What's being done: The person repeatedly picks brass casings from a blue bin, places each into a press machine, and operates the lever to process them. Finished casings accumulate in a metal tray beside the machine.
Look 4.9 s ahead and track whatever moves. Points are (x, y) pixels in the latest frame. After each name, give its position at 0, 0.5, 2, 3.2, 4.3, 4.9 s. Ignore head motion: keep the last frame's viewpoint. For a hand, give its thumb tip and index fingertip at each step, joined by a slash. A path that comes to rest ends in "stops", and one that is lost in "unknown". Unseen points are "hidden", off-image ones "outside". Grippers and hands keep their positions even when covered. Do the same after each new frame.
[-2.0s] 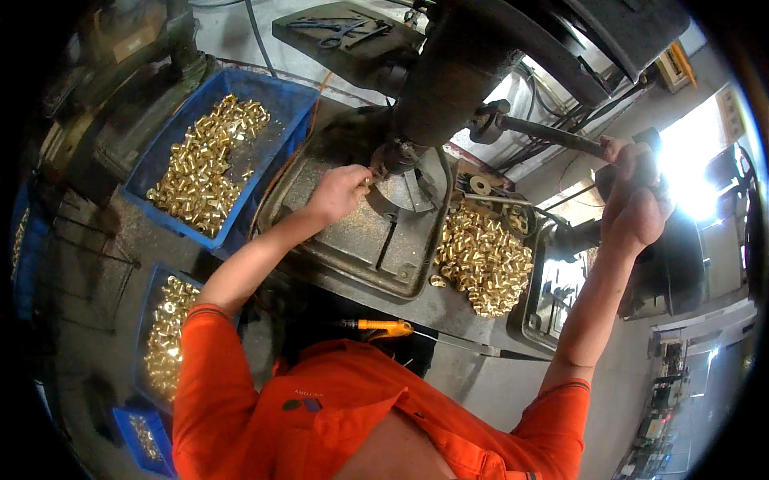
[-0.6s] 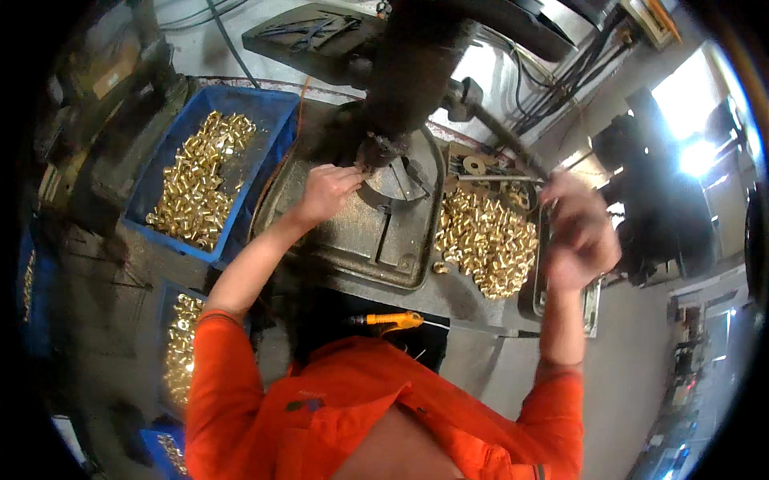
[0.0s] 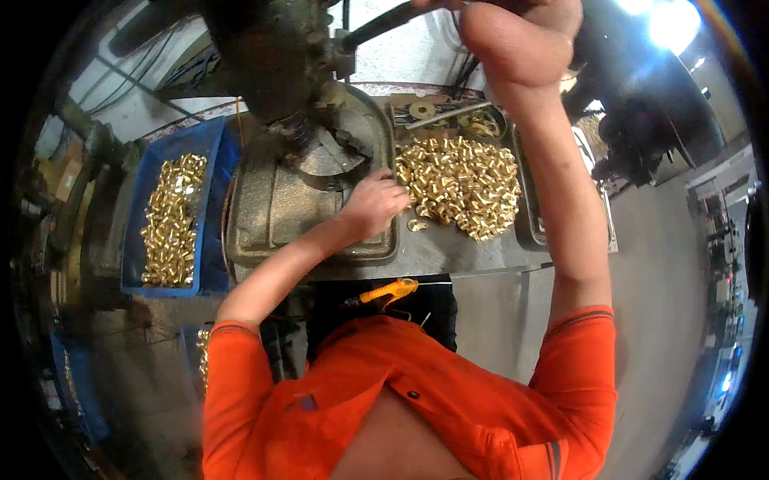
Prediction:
metal press lever: (390, 19) (383, 32) (376, 36) (369, 85) (392, 19) (372, 105)
left hand: (398, 209)/(404, 204) (411, 212)/(415, 210) (218, 212)/(214, 207) (302, 166)/(296, 164) (298, 178)/(294, 161) (295, 178)/(296, 166)
right hand: (474, 6)/outside (498, 37)/(514, 16) (492, 40)/(540, 37) (449, 171)/(494, 172) (513, 6)/outside (423, 234)/(459, 214)

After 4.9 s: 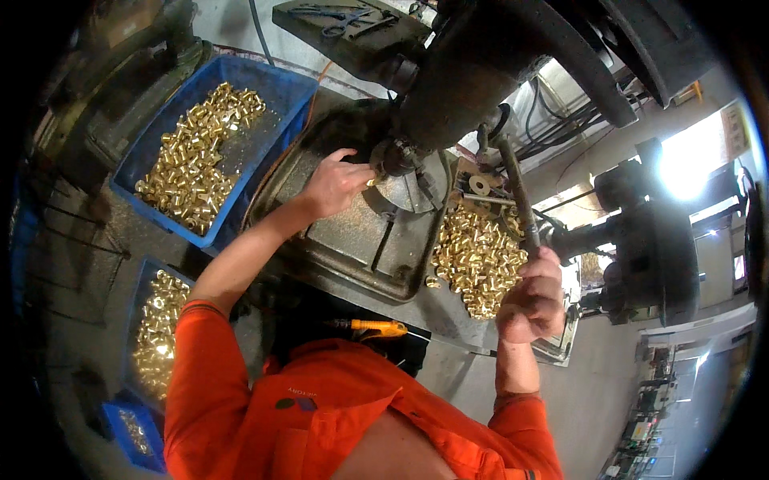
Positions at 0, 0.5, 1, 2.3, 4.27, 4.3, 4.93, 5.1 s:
metal press lever: (520, 196) (558, 190) (613, 196) (558, 157) (631, 187) (632, 187) (622, 191) (618, 185)
brass casing: (373, 181) (375, 181) (445, 264) hidden hidden hidden hidden hidden
left hand: (364, 185)/(373, 176) (368, 186)/(373, 174) (436, 268)/(447, 263) (235, 148)/(245, 138) (306, 174)/(315, 171) (310, 177)/(319, 174) (313, 190)/(321, 184) (312, 194)/(324, 184)
right hand: (516, 316)/(530, 307) (586, 272)/(593, 271) (614, 210)/(635, 209) (642, 244)/(645, 238) (583, 212)/(598, 210) (582, 212)/(597, 208) (574, 204)/(590, 200) (569, 194)/(586, 192)

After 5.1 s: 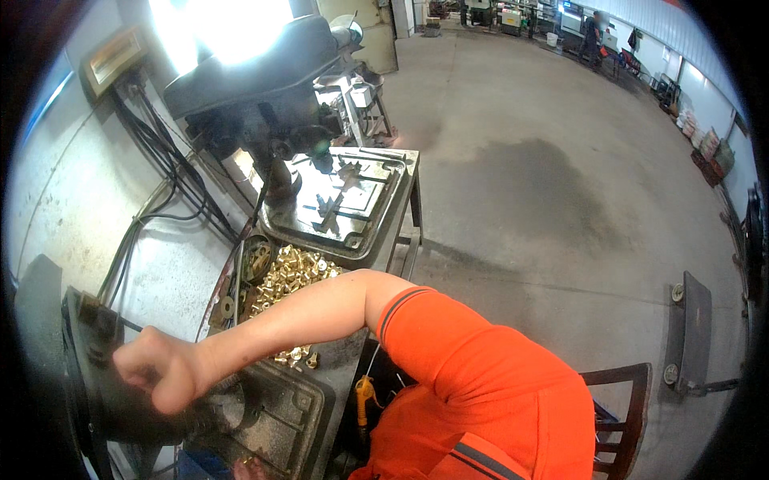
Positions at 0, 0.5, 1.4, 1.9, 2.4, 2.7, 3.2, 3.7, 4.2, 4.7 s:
metal press lever: (130, 324) (129, 325) (126, 326) (126, 326) (113, 338) (134, 376) (130, 359) (143, 371) (180, 390) (185, 391)
brass casing: (249, 461) (243, 461) (244, 461) (243, 462) (243, 463) (248, 447) (236, 426) stops
left hand: (251, 472)/(245, 461) (244, 470)/(240, 462) (248, 462)/(241, 456) (247, 462)/(240, 455) (227, 465)/(228, 462) (239, 452)/(241, 450) (230, 430)/(233, 431) (232, 425)/(234, 427) stops

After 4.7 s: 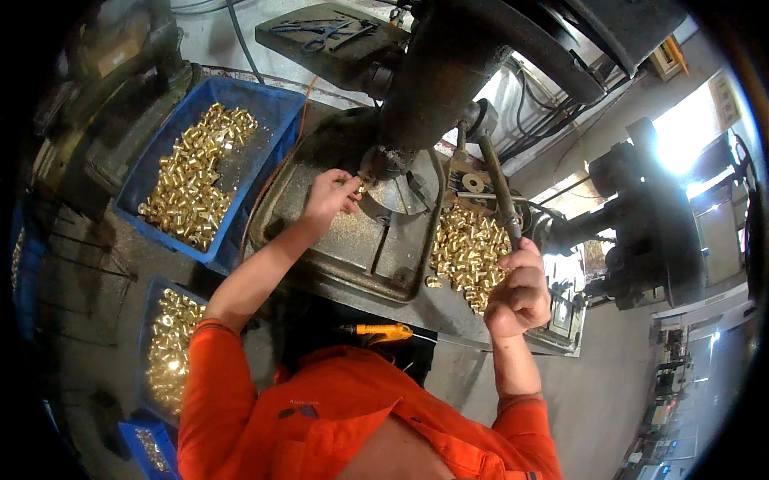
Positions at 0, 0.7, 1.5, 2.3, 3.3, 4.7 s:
metal press lever: (502, 192) (544, 147) (502, 193) (613, 123) (554, 146) (545, 134)
left hand: (357, 181)/(354, 183) (354, 194)/(362, 184) (357, 192)/(362, 183) (448, 224)/(458, 219) (199, 176)/(201, 168) (257, 177)/(259, 172)
right hand: (501, 321)/(515, 300) (612, 194)/(629, 203) (500, 307)/(513, 298) (568, 145)/(584, 137) (626, 179)/(642, 191) (627, 180)/(639, 179)

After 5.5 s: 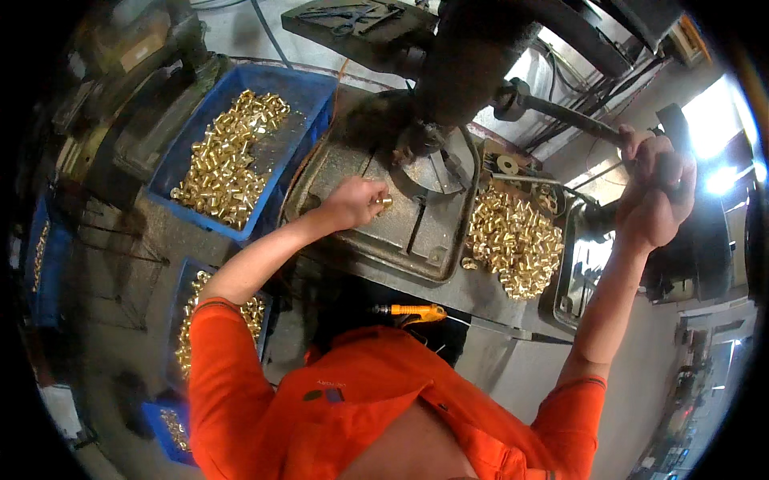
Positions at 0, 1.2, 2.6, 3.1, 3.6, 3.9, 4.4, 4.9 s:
metal press lever: (577, 120) (580, 129) (565, 145) (536, 166) (570, 141) (584, 113) (547, 160) (556, 151)
brass casing: (384, 204) hidden (397, 169) (397, 167) (402, 168) (403, 170) (405, 165) (402, 163)
left hand: (383, 207)/(381, 197) (372, 211)/(365, 207) (396, 159)/(392, 162) (394, 159)/(390, 164) (396, 163)/(393, 160) (395, 178)/(401, 163) (393, 174)/(402, 165) (391, 172)/(401, 164)
right hand: (649, 188)/(664, 179) (642, 196)/(659, 190) (613, 220)/(630, 235) (534, 306)/(548, 284) (634, 201)/(634, 226) (655, 155)/(670, 155) (565, 272)/(579, 269) (586, 247)/(601, 254)

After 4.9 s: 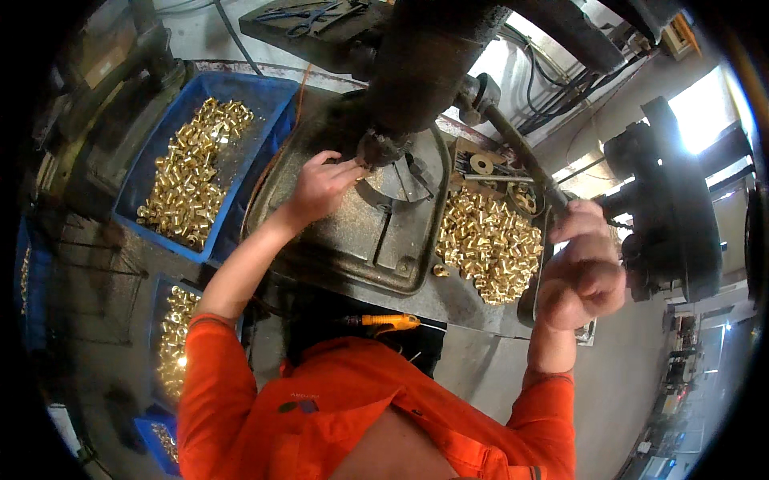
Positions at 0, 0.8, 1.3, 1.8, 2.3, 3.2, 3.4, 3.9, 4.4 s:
metal press lever: (529, 160) (519, 179) (600, 144) (565, 121) (559, 116) (556, 121) (557, 124) (554, 128) (554, 131)
brass casing: (364, 170) (362, 177) (443, 242) hidden hidden hidden hidden hidden hidden
left hand: (353, 180)/(363, 171) (355, 178)/(362, 169) (423, 244)/(437, 240) (447, 245)/(453, 242) (232, 153)/(238, 137) (256, 172)/(257, 169) (259, 170)/(258, 161) (253, 161)/(253, 157) (308, 190)/(305, 185)
right hand: (561, 274)/(580, 278) (506, 311)/(533, 292) (633, 145)/(653, 152) (635, 170)/(652, 156) (655, 179)/(667, 181) (648, 185)/(664, 188) (649, 205)/(658, 195) (621, 207)/(650, 213) (630, 214)/(652, 213)

